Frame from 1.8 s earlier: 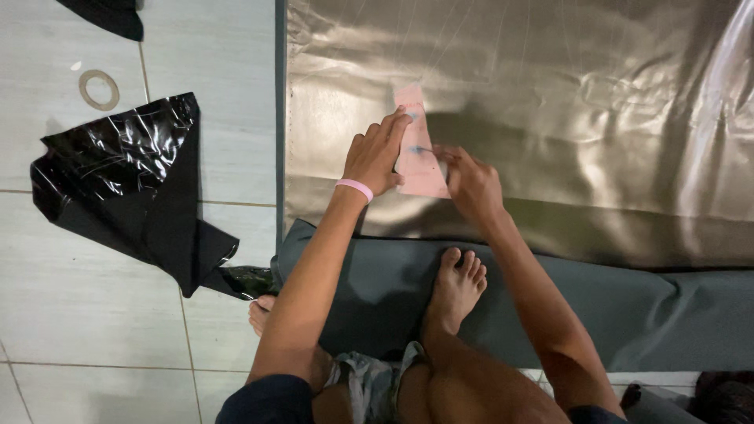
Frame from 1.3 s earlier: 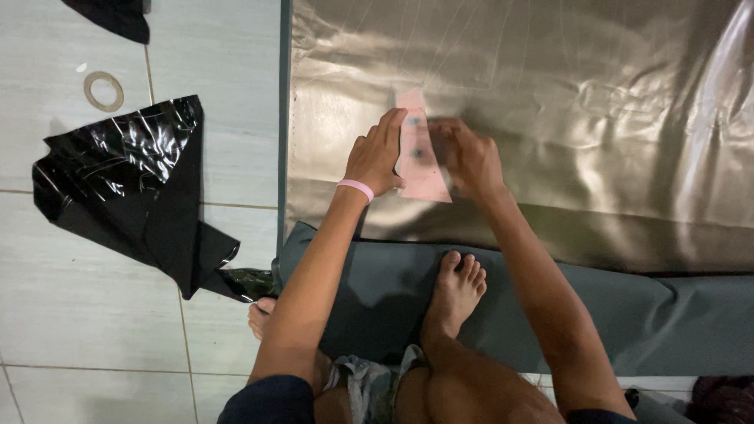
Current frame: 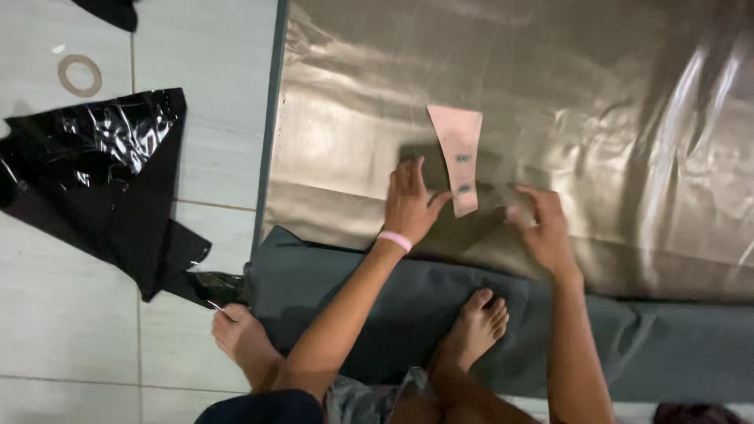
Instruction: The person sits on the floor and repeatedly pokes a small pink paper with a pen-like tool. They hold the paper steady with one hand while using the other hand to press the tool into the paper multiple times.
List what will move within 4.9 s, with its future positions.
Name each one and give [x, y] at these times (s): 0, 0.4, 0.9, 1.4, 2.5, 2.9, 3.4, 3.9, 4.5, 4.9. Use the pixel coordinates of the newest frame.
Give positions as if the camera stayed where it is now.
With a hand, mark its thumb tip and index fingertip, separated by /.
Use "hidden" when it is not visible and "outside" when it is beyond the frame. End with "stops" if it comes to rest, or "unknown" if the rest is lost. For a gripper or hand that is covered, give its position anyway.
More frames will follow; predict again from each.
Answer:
pink paper template: [459, 153] [457, 148] [460, 144] [455, 144] [448, 140] [455, 144] [466, 144] [465, 147] [459, 150] [459, 149]
thin pen-like tool: hidden hidden hidden hidden [433, 99] [496, 118] [473, 212] [475, 186] [470, 157] [470, 151]
left hand: [451, 189]/[421, 153] [444, 194]/[433, 142] [447, 195]/[439, 139] [454, 194]/[443, 137] [465, 177]/[465, 155] [458, 178]/[464, 152] [451, 199]/[470, 150] [450, 203]/[457, 136] [446, 206]/[449, 134] [448, 206]/[450, 141]
right hand: [517, 209]/[524, 186] [467, 208]/[477, 159] [465, 209]/[475, 160] [468, 198]/[481, 152] [445, 99]/[434, 96] [514, 122]/[505, 118] [500, 236]/[479, 221] [499, 200]/[489, 192] [495, 158]/[480, 155] [492, 153]/[478, 151]

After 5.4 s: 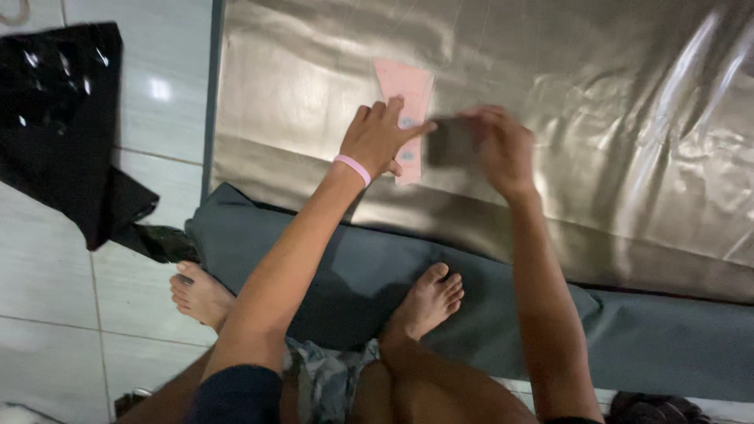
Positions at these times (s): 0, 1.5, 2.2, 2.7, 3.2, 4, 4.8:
pink paper template: [408, 117] [461, 137] [459, 136] [457, 134] [446, 137] [458, 137] [456, 132]
thin pen-like tool: [452, 115] hidden hidden hidden hidden [493, 77] [441, 189]
left hand: [397, 174]/[422, 121] [434, 175]/[446, 118] [433, 177]/[445, 119] [435, 166]/[442, 115] [459, 173]/[458, 142] [466, 172]/[470, 157] [430, 166]/[461, 156]
right hand: [480, 133]/[471, 120] [470, 197]/[484, 169] [469, 198]/[482, 170] [474, 193]/[489, 163] [443, 191]/[424, 183] [506, 79]/[496, 81] [469, 213]/[455, 198]

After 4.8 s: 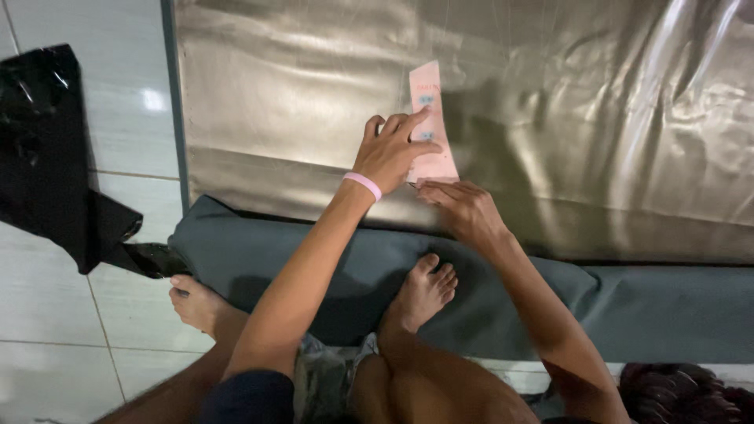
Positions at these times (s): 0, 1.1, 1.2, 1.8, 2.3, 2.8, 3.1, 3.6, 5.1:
pink paper template: [429, 127] [430, 133] [431, 135] [423, 131] [391, 96] [485, 139] [485, 126] [487, 121] [463, 120]
thin pen-like tool: [418, 186] [436, 139] [443, 135] [426, 102] [557, 204] hidden hidden hidden hidden
left hand: [407, 164]/[436, 151] [411, 170]/[424, 120] [411, 171]/[422, 125] [412, 155]/[439, 137] [395, 120]/[369, 107] [457, 180]/[440, 140] [474, 171]/[462, 112] [475, 174]/[467, 113] [478, 173]/[474, 148]
right hand: [448, 208]/[432, 194] [466, 145]/[449, 137] [464, 133]/[450, 128] [443, 108]/[433, 101] [587, 205]/[568, 198] [514, 193]/[526, 148] [503, 191]/[507, 141] [500, 189]/[507, 139] [468, 187]/[452, 190]

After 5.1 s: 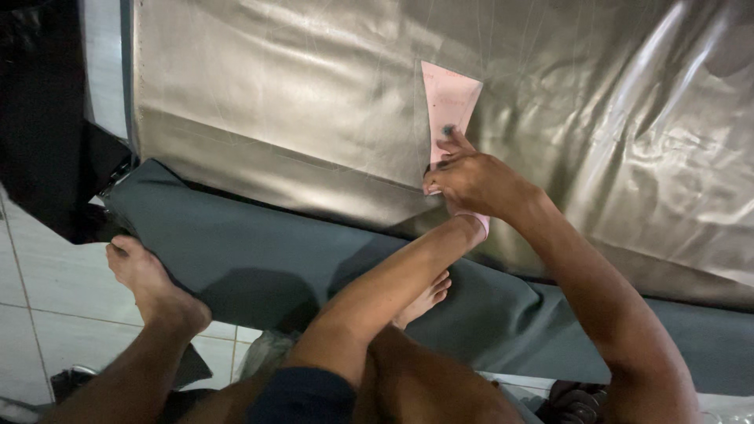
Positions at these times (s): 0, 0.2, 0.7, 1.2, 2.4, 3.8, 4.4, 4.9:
pink paper template: [449, 121] [449, 119] [455, 117] [459, 118] [462, 119] [496, 160] [494, 152] [493, 153]
thin pen-like tool: hidden hidden [479, 84] hidden [474, 128] hidden hidden hidden
left hand: [457, 176]/[457, 151] [441, 175]/[461, 143] [465, 162]/[465, 144] [443, 166]/[462, 131] [446, 175]/[459, 98] [465, 178]/[471, 129] [469, 181]/[483, 127] [470, 183]/[482, 129]
right hand: [448, 190]/[431, 190] [452, 149]/[436, 142] [500, 88]/[482, 83] [491, 186]/[481, 173] [506, 148]/[488, 131] [500, 217]/[518, 183] [493, 211]/[512, 178] [494, 211]/[510, 179]

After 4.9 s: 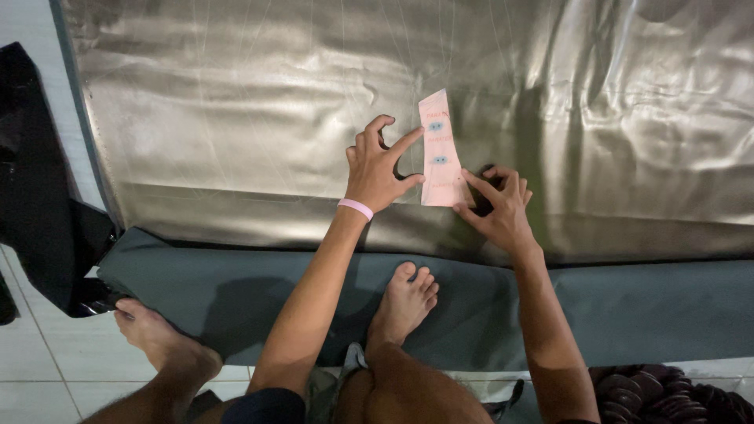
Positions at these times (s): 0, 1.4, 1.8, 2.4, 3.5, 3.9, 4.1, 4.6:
thin pen-like tool: hidden [520, 132] [476, 122] [420, 108] [452, 148] [463, 162] [446, 159] [444, 160]
left hand: [424, 185]/[423, 133] [441, 188]/[450, 155] [444, 207]/[454, 180] [434, 193]/[448, 165] [421, 194]/[445, 167] [423, 198]/[424, 140] [423, 197]/[422, 133] [424, 202]/[423, 131]
right hand: [457, 208]/[465, 175] [500, 153]/[500, 139] [432, 210]/[417, 202] [449, 115]/[434, 109] [465, 223]/[450, 211] [486, 178]/[475, 171] [466, 165]/[455, 165] [464, 167]/[456, 164]

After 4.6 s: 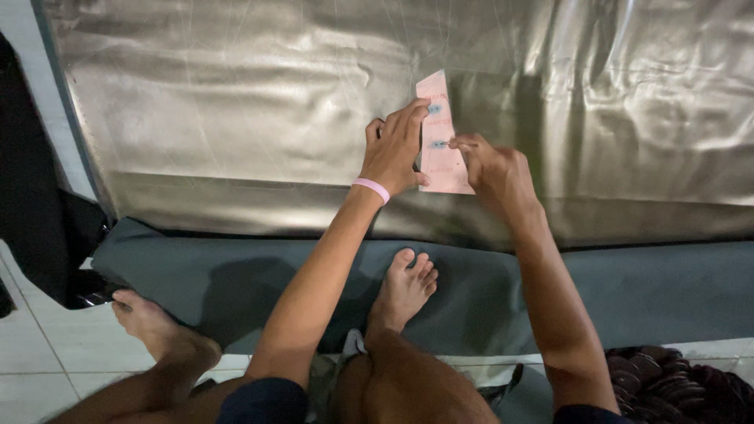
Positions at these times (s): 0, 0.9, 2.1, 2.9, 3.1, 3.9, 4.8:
pink paper template: [438, 137] [434, 163] [330, 102] [330, 102] [354, 72] [385, 36] [382, 18]
thin pen-like tool: [448, 144] [498, 132] hidden hidden hidden hidden hidden
left hand: [427, 188]/[425, 114] [425, 195]/[450, 133] [328, 100]/[352, 77] [293, 382]/[311, 414] [276, 305]/[277, 312] [426, 142]/[412, 92] [430, 145]/[410, 82]
right hand: [468, 151]/[460, 149] [516, 147]/[505, 134] [510, 160]/[512, 167] [475, 134]/[490, 121] [425, 126]/[452, 85] [459, 169]/[477, 104] [453, 167]/[463, 99]

